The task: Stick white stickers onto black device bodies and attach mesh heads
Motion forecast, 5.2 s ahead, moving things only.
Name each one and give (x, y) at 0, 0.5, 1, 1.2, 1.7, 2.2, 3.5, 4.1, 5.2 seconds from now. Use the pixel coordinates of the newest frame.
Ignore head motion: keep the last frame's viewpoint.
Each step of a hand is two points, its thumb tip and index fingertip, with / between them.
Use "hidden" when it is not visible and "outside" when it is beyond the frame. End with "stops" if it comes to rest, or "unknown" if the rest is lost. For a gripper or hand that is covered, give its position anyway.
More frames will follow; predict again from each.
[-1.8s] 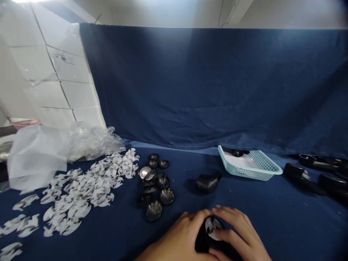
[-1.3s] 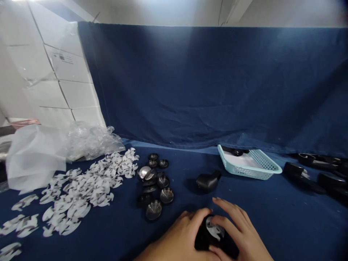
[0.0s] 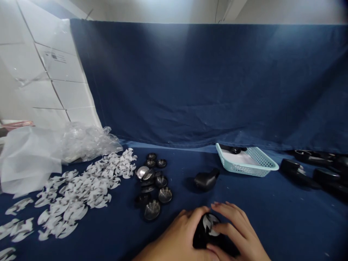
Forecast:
black lint remover body: (210, 237) (211, 237) (212, 235) (213, 234) (210, 233) (208, 231) (206, 233) (206, 233) (206, 230)
white fan-shaped piece: (211, 225) (211, 225) (210, 223) (213, 225) (210, 223) (207, 222) (203, 222) (203, 222) (203, 219)
left hand: outside/(210, 210) outside/(209, 210) (207, 233)/(199, 214) (143, 164)/(148, 177) (118, 180)/(118, 174) (116, 177)/(115, 179) (120, 177)/(120, 175) (118, 178)/(118, 179) (146, 177)/(148, 181)
right hand: (213, 237)/(214, 232) (212, 239)/(214, 221) (211, 238)/(207, 222) (211, 235)/(211, 218) unknown

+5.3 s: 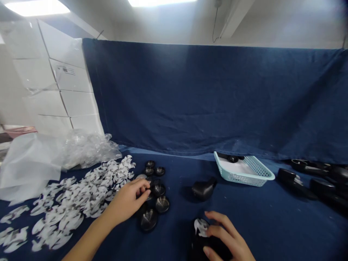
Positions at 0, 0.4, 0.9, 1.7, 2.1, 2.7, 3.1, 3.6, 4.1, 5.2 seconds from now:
black lint remover body: (203, 241) (203, 242) (203, 243) (201, 249) (202, 251) (204, 251) (203, 251) (201, 251) (204, 249) (203, 253)
round metal mesh head: (148, 220) (149, 217) (156, 214) (198, 233) (200, 238) (185, 216) (185, 219) (185, 218) (186, 219) (202, 240)
white fan-shaped piece: (201, 228) (201, 229) (201, 229) hidden hidden (201, 238) (200, 238) (199, 238) (202, 236) hidden
left hand: (150, 190)/(150, 193) (152, 233)/(155, 209) (155, 232)/(164, 210) (197, 259)/(197, 231) outside/(205, 236) (188, 229)/(186, 206) (189, 232)/(188, 210) (189, 231)/(186, 209) (188, 232)/(187, 209) outside/(206, 224)
right hand: (208, 247)/(206, 237) (207, 246)/(201, 234) (206, 255)/(202, 211) outside/(199, 210) outside/(198, 210) outside/(198, 234) outside/(203, 240) outside/(198, 245) outside/(200, 214) outside/(197, 215)

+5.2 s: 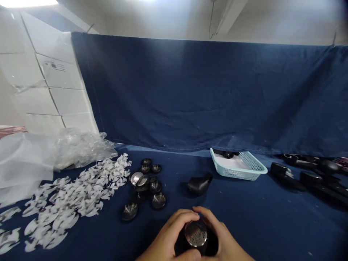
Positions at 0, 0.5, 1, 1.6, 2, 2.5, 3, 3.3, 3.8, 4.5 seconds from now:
black lint remover body: (197, 246) (203, 238) (203, 243) (200, 244) (199, 245) (201, 247) (203, 248) (202, 249) (198, 248) (201, 251)
round metal mesh head: (196, 233) (180, 215) (174, 252) (176, 253) (177, 253) (175, 253) (177, 252) (176, 253) (173, 247) (185, 224)
white fan-shaped piece: hidden (200, 224) (200, 230) (197, 229) (195, 231) (196, 235) (197, 237) (197, 238) (194, 237) (194, 242)
left hand: (200, 258)/(200, 218) (181, 225)/(180, 201) outside/(197, 234) outside/(199, 231) outside/(199, 235) outside/(199, 241) outside/(197, 242) outside/(197, 244) outside/(190, 233) (186, 245)/(184, 219)
right hand: outside/(192, 210) (202, 246)/(198, 204) (201, 255)/(196, 212) (203, 249)/(198, 219) (201, 254)/(198, 226) outside/(192, 221) outside/(192, 236) outside/(193, 234) outside/(198, 239) outside/(199, 240)

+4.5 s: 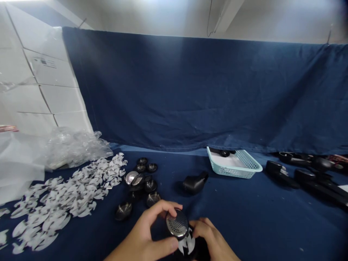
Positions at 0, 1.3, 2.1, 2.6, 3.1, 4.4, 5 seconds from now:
black lint remover body: (194, 250) (190, 247) (184, 239) (192, 222) (194, 221) (180, 238) (189, 226)
round metal mesh head: (177, 223) (187, 236) (176, 215) (180, 210) (178, 217) (160, 238) (171, 222)
left hand: (177, 245)/(176, 218) outside/(186, 236) (177, 234)/(176, 216) (178, 227)/(178, 208) (178, 229)/(180, 199) (172, 207)/(174, 242) (170, 204)/(178, 207)
right hand: outside/(192, 239) outside/(187, 212) (198, 232)/(186, 206) (202, 221)/(193, 204) (199, 233)/(201, 205) outside/(180, 242) (191, 243)/(194, 210)

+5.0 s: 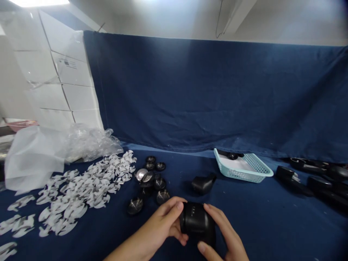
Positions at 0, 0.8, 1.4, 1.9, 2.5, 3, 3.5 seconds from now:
black lint remover body: (200, 223) (202, 226) (208, 225) (206, 234) (196, 248) (206, 236) (205, 233)
round metal mesh head: (183, 218) (186, 221) (191, 224) (188, 229) (176, 247) (187, 229) (191, 223)
left hand: (183, 201)/(189, 204) (191, 228)/(193, 213) (195, 253)/(195, 206) (194, 244)/(194, 217) (184, 216)/(180, 252) (197, 259)/(192, 218) (196, 251)/(194, 206)
right hand: (202, 240)/(205, 208) (209, 240)/(207, 224) (209, 238)/(203, 208) (208, 253)/(207, 236) outside/(197, 244) (206, 256)/(206, 219) (208, 218)/(199, 211)

